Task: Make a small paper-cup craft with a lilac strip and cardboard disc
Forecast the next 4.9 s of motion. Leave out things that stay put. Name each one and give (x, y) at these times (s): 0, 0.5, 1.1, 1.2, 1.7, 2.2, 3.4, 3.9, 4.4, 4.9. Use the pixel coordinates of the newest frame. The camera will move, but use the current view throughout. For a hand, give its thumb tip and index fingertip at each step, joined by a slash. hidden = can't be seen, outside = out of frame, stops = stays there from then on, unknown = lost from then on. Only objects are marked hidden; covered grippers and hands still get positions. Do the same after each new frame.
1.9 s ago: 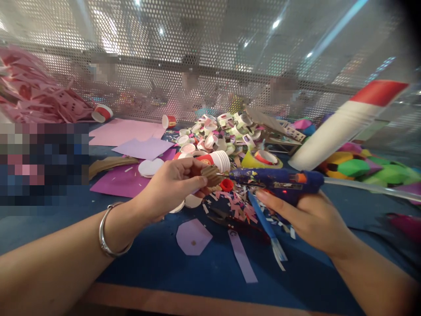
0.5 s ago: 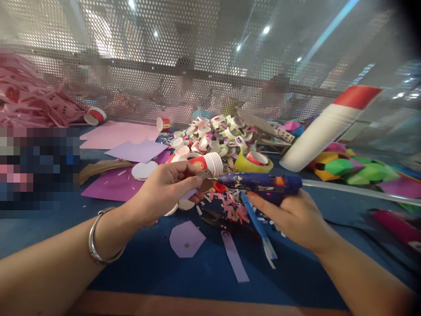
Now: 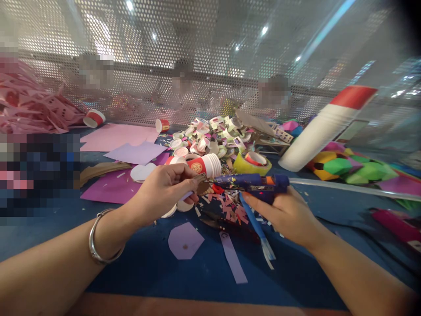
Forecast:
blue hot glue gun: (260, 184) (268, 171) (300, 157) (300, 156) (281, 160) stops
cardboard disc with lilac tab: (201, 186) (202, 185) (202, 184) (202, 184) (204, 186) (205, 188) (210, 200) (211, 218) (213, 217) (218, 220)
lilac paper strip with smiley: (233, 258) (233, 258) (233, 258) (233, 258) (233, 258) (233, 258) (223, 207) (225, 208) (232, 204) (235, 203)
left hand: (202, 181)/(199, 185) (199, 179)/(197, 182) (199, 177)/(198, 182) (200, 178)/(199, 183) (199, 179)/(199, 182) (201, 183)/(202, 187) (211, 213)/(208, 207) (222, 220)/(209, 213) (226, 218)/(209, 214) (228, 220)/(210, 216)
right hand: (243, 193)/(240, 197) (252, 179)/(254, 182) (283, 167)/(298, 180) (282, 166)/(293, 176) (284, 167)/(290, 156) (234, 259)/(222, 239) (225, 202)/(238, 198) (226, 199)/(238, 198) (223, 212)/(233, 204) (223, 213)/(233, 206)

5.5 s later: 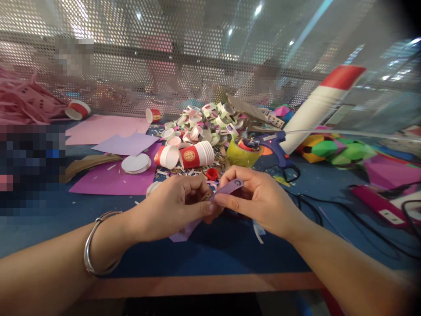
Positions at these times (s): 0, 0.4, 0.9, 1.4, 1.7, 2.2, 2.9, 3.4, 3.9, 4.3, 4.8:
cardboard disc with lilac tab: (210, 211) (210, 211) (211, 209) (210, 199) (210, 194) (215, 193) (214, 193) (227, 170) (226, 168) (215, 172) (205, 178)
lilac paper strip with smiley: (226, 189) (226, 188) (228, 187) (215, 174) (216, 172) (211, 175) (199, 174) (214, 154) (213, 152) (200, 163) (191, 169)
left hand: (222, 204)/(213, 211) (219, 204)/(207, 211) (217, 198)/(213, 204) (212, 189)/(206, 191) (205, 181)/(201, 177) (218, 187)/(208, 178) (210, 180)/(209, 173) (199, 165)/(196, 173) (174, 199)/(176, 172) (182, 193)/(185, 170) unknown
right hand: (212, 201)/(224, 192) (212, 202)/(222, 193) (214, 198)/(222, 191) (217, 190)/(222, 190) (218, 188)/(223, 189) (213, 198)/(221, 192) (214, 204)/(219, 194) (235, 172)/(239, 170) (233, 167)/(235, 169) (221, 174)/(225, 179) (211, 178)/(215, 182)

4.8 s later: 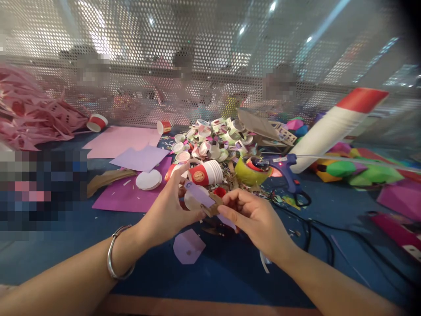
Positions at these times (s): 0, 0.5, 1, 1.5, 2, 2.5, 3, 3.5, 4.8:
lilac paper strip with smiley: (199, 195) (196, 196) (193, 194) (192, 190) (194, 188) (195, 188) (194, 188) (193, 195) (197, 195)
white paper cup base: (194, 206) (203, 207) (208, 205) (204, 203) (207, 202) (206, 201) (205, 203) (206, 213) (210, 209)
right hand: (218, 207)/(222, 209) (215, 208)/(220, 205) (213, 211)/(220, 204) (212, 212)/(219, 204) (213, 212)/(219, 202) (213, 211)/(219, 201) (212, 213)/(218, 201) (217, 213)/(221, 202) (221, 216)/(223, 205)

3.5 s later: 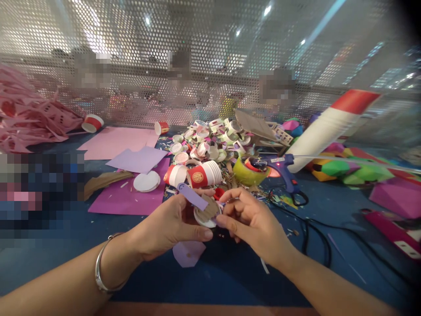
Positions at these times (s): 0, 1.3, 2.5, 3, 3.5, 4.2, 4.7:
cardboard disc with lilac tab: (207, 209) (212, 207) (212, 207) (212, 226) hidden hidden (207, 224)
lilac paper strip with smiley: (193, 197) (197, 197) (197, 193) (216, 210) (222, 222) (236, 236) (209, 198)
white paper cup base: (207, 215) (211, 211) (214, 219) stops
left hand: (219, 238)/(222, 202) (214, 218)/(212, 186) (213, 207)/(216, 213) (212, 227)/(203, 232) (209, 233)/(205, 242) (217, 239)/(222, 248) (221, 216)/(212, 217)
right hand: (217, 215)/(221, 204) (221, 218)/(223, 206) (221, 223)/(222, 209) (218, 227)/(221, 231) (223, 231)/(225, 241) (228, 236)/(231, 244) (230, 210)/(231, 217)

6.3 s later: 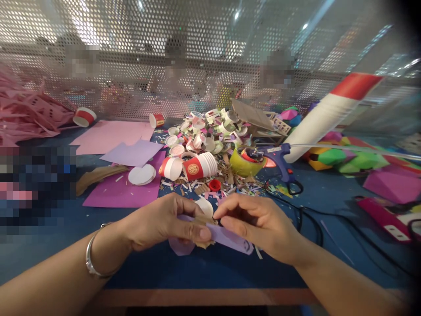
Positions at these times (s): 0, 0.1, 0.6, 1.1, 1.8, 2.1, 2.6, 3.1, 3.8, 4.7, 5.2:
cardboard disc with lilac tab: (204, 235) (205, 236) (213, 223) (203, 221) (205, 224) (208, 225) (214, 226) (208, 210) (199, 190) (214, 202) (218, 188)
lilac paper strip with smiley: (230, 239) (235, 242) (227, 210) (213, 205) (217, 208) (226, 221) (230, 216) (220, 210) (192, 171) (199, 209) (205, 172)
left hand: (214, 237)/(210, 239) (216, 239)/(210, 238) (216, 221)/(211, 224) (204, 222)/(197, 229) (207, 224)/(201, 231) (211, 227)/(216, 238) (213, 224)/(214, 234) (207, 222)/(201, 236) (198, 190)/(197, 205) (212, 220)/(214, 191) (201, 221)/(204, 195)
right hand: (223, 221)/(217, 222) (225, 222)/(217, 221) (220, 223)/(217, 224) (216, 225)/(215, 230) (219, 223)/(221, 231) (224, 225)/(224, 232) (220, 219)/(223, 225) (217, 220)/(220, 229) (234, 190)/(235, 195) (228, 203)/(223, 201) (227, 199)/(232, 209)

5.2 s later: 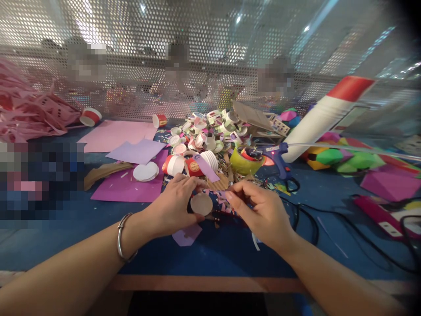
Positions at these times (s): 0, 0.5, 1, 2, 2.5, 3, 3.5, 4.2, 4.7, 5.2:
cardboard disc with lilac tab: (219, 183) (211, 193) (211, 194) (204, 196) (206, 206) (178, 167) (172, 164) (174, 163) (173, 163) (180, 171)
lilac paper strip with smiley: (207, 169) (199, 179) (196, 186) (188, 182) (195, 191) (162, 153) (159, 152) (159, 153) (159, 154) (167, 163)
white paper cup base: (201, 205) (203, 196) (208, 195) (202, 196) (206, 204) (179, 166) (172, 163) (173, 163) (173, 163) (179, 170)
white paper cup base: (171, 198) (171, 198) (171, 198) (171, 198) (171, 198) (171, 198) (171, 198) (198, 190) (197, 188) (206, 174)
left hand: (202, 214)/(206, 190) (213, 208)/(206, 168) (215, 200)/(215, 182) (208, 189)/(211, 193) (214, 200)/(213, 193) (183, 163)/(185, 164) (175, 158)/(177, 158) (175, 157)/(177, 157) (177, 160)/(176, 156) (183, 167)/(183, 161)
right hand: (227, 193)/(231, 203) (221, 202)/(229, 215) (218, 203)/(229, 215) (213, 204)/(217, 209) (214, 202)/(214, 201) (210, 196)/(210, 199) (182, 207)/(181, 209) (201, 194)/(204, 186) (198, 197)/(198, 180) (211, 185)/(209, 163)

